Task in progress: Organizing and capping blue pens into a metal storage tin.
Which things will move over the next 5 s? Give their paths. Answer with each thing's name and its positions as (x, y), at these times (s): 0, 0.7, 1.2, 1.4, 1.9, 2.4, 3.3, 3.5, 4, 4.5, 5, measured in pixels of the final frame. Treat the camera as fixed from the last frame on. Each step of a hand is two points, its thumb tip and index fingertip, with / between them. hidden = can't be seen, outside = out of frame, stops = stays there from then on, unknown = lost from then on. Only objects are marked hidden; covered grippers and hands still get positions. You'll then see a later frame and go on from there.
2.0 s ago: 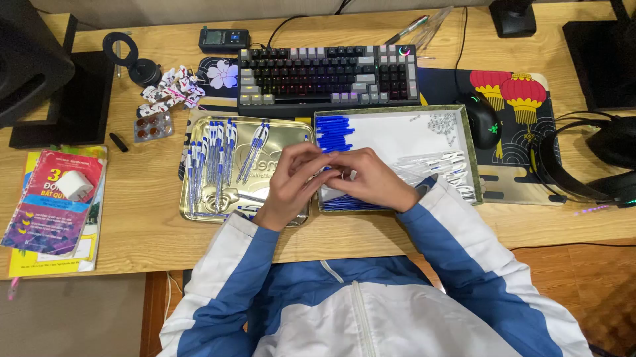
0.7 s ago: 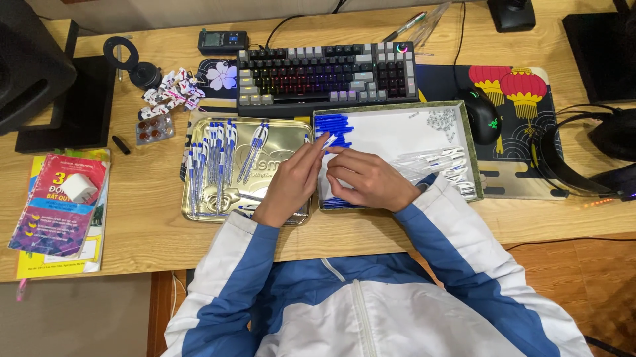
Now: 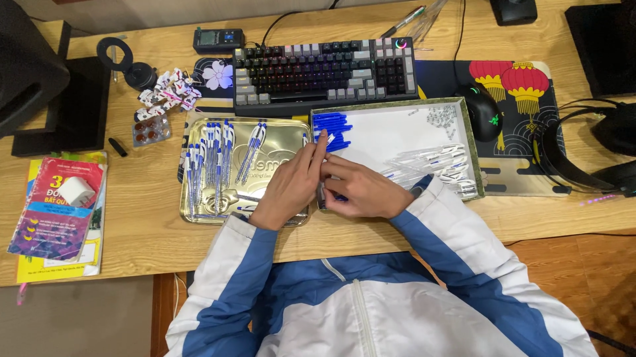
short blue pen plunger: hidden hidden (345, 149) (352, 130) (333, 150) (332, 157) hidden hidden (332, 161) stops
thin blue ink refill: hidden hidden hidden hidden hidden hidden (334, 159) (332, 158) (351, 152) (352, 184) (344, 195)
left hand: (308, 171)/(327, 133) (312, 176)/(330, 164) (317, 164)/(319, 163) (308, 161)/(310, 159) (309, 160)/(310, 162) (310, 160)/(310, 164) (313, 161)/(321, 159) (312, 160)/(320, 158) (307, 167)/(333, 153) (304, 167)/(326, 147) (306, 166)/(327, 145)
right hand: (322, 191)/(332, 193) (338, 151)/(345, 168) (353, 137)/(352, 151) (367, 128)/(363, 125) (344, 149)/(335, 141) (346, 152)/(337, 141) (340, 168)/(333, 156) (341, 164)/(335, 161) (366, 151)/(363, 149) (361, 179)/(360, 176) (353, 194)/(349, 188)

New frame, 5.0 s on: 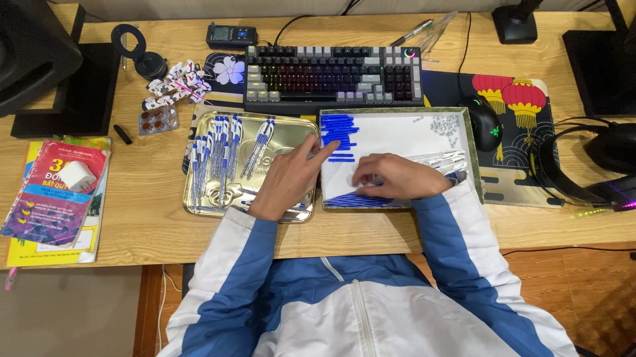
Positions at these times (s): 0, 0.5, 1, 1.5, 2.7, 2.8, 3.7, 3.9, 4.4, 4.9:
clear pen with white clip: hidden hidden (335, 158) (337, 165) hidden hidden (345, 174) (370, 155) (430, 165) hidden
left hand: (316, 163)/(338, 144) (322, 162)/(338, 148) (329, 161)/(338, 154) (332, 165)/(339, 168) (325, 164)/(339, 159) (328, 163)/(340, 156) (344, 178)/(358, 152) (334, 171)/(342, 162) (332, 162)/(334, 156) (284, 146)/(275, 131)
right hand: (359, 194)/(356, 187) (348, 189)/(336, 175) (351, 163)/(345, 154) (345, 172)/(342, 170) (435, 123)/(435, 116) (442, 119)/(443, 107) (349, 176)/(346, 173) (399, 152)/(392, 153) (459, 174)/(446, 167) (453, 163)/(447, 169)

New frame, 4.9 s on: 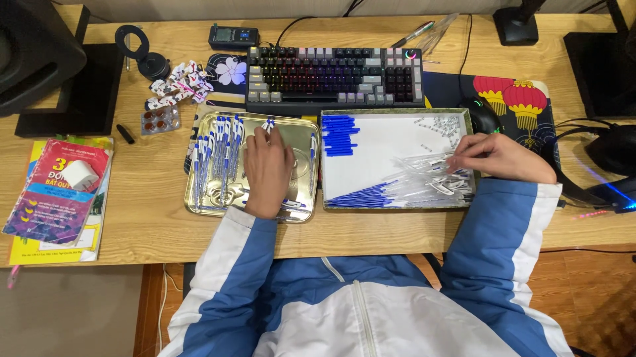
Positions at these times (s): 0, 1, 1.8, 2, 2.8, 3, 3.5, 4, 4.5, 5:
clear pen with white clip: hidden hidden (298, 145) (302, 147) (328, 147) (328, 149) (330, 148) (335, 143) (339, 151) (320, 145)
left hand: (285, 146)/(276, 131) (288, 155)/(286, 127) (297, 155)/(292, 154) (300, 160)/(293, 154) (321, 155)/(333, 136) (321, 158)/(335, 136) (319, 163)/(333, 135) (322, 158)/(339, 138) (316, 157)/(339, 145) (306, 149)/(325, 135)
right hand: (454, 163)/(447, 170) (359, 167)/(356, 169) (335, 168)/(332, 172) (330, 175)/(327, 178) (327, 176)/(328, 179) (328, 177)/(328, 180) (326, 183)/(334, 187) (346, 154)/(354, 169) (357, 137)/(360, 167) (387, 125)/(381, 132)

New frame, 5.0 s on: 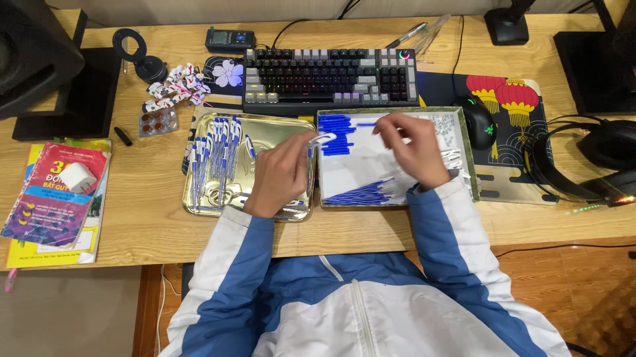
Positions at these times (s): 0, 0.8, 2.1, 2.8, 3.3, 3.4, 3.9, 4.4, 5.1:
clear pen with white clip: (315, 142) (317, 142) (329, 148) (331, 152) hidden hidden hidden hidden (333, 167)
short blue pen plunger: (367, 125) (338, 146) (335, 151) hidden hidden hidden hidden hidden hidden
thin blue ink refill: hidden hidden hidden (340, 153) (356, 147) (365, 143) (346, 172) (341, 191) hidden
left hand: (302, 147)/(321, 133) (308, 150)/(323, 135) (309, 158)/(325, 149) (313, 158)/(334, 146) (317, 160)/(334, 150) (317, 160)/(332, 148) (315, 160)/(333, 148) (321, 157)/(331, 148) (331, 168)/(332, 172)
right hand: (381, 122)/(375, 129) (347, 137)/(336, 135) (353, 162)/(346, 151) (345, 154)/(339, 151) (372, 146)/(364, 144) (383, 140)/(374, 140) (358, 176)/(356, 171) (349, 193)/(347, 191) (339, 173)/(334, 172)

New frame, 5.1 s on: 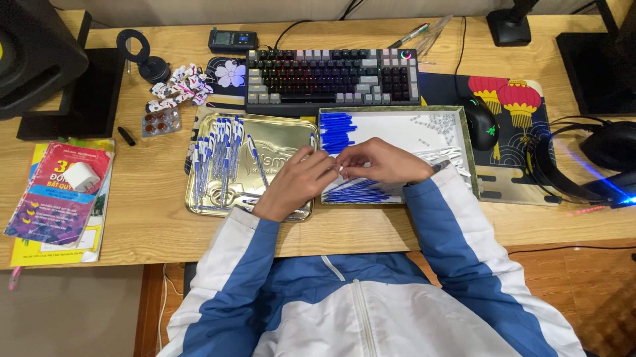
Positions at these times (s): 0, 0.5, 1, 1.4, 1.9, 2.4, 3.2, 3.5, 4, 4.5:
clear pen with white clip: (336, 167) hidden hidden hidden (341, 167) (418, 156) hidden hidden hidden hidden
clear pen with white clip: (257, 162) (257, 162) (257, 162) (257, 162) (257, 162) (257, 162) hidden hidden (301, 153) (322, 148)
left hand: (333, 168)/(334, 172) (332, 165)/(332, 172) (334, 167)/(338, 166) (333, 167)/(341, 159) (338, 172)/(354, 145) (327, 160)/(340, 135) (286, 148)/(268, 129) (287, 160)/(293, 142) (303, 160)/(297, 154) (324, 153)/(329, 142)
right hand: (342, 173)/(336, 172) (362, 160)/(358, 163) (443, 122)/(439, 118) (396, 132)/(388, 120) (347, 167)/(342, 163) (439, 156)/(430, 150) (426, 142)/(426, 149) (426, 140)/(422, 142) (372, 143)/(367, 139) (325, 173)/(324, 175)

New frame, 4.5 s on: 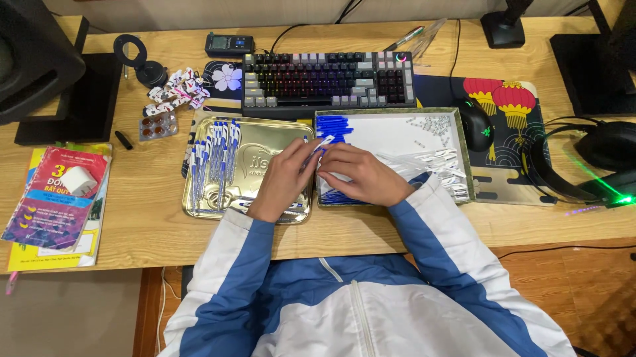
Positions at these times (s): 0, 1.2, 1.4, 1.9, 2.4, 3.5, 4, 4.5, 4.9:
clear pen with white clip: (317, 150) (317, 145) (320, 145) (330, 145) (333, 150) (321, 149) (331, 163) (329, 168) hidden
left hand: (320, 155)/(325, 144) (313, 159)/(323, 134) (315, 161)/(327, 135) (307, 161)/(330, 142) (310, 161)/(334, 147) (311, 155)/(319, 150) (313, 165)/(325, 162) (317, 167)/(321, 171) (315, 163)/(340, 150)
right hand: (320, 175)/(319, 177) (312, 193)/(332, 192) (310, 193)/(328, 192) (339, 145)/(347, 173) (344, 139)/(359, 165) (353, 190)/(347, 187) (353, 164)/(347, 151) (347, 169)/(342, 166) (352, 149)/(349, 148)

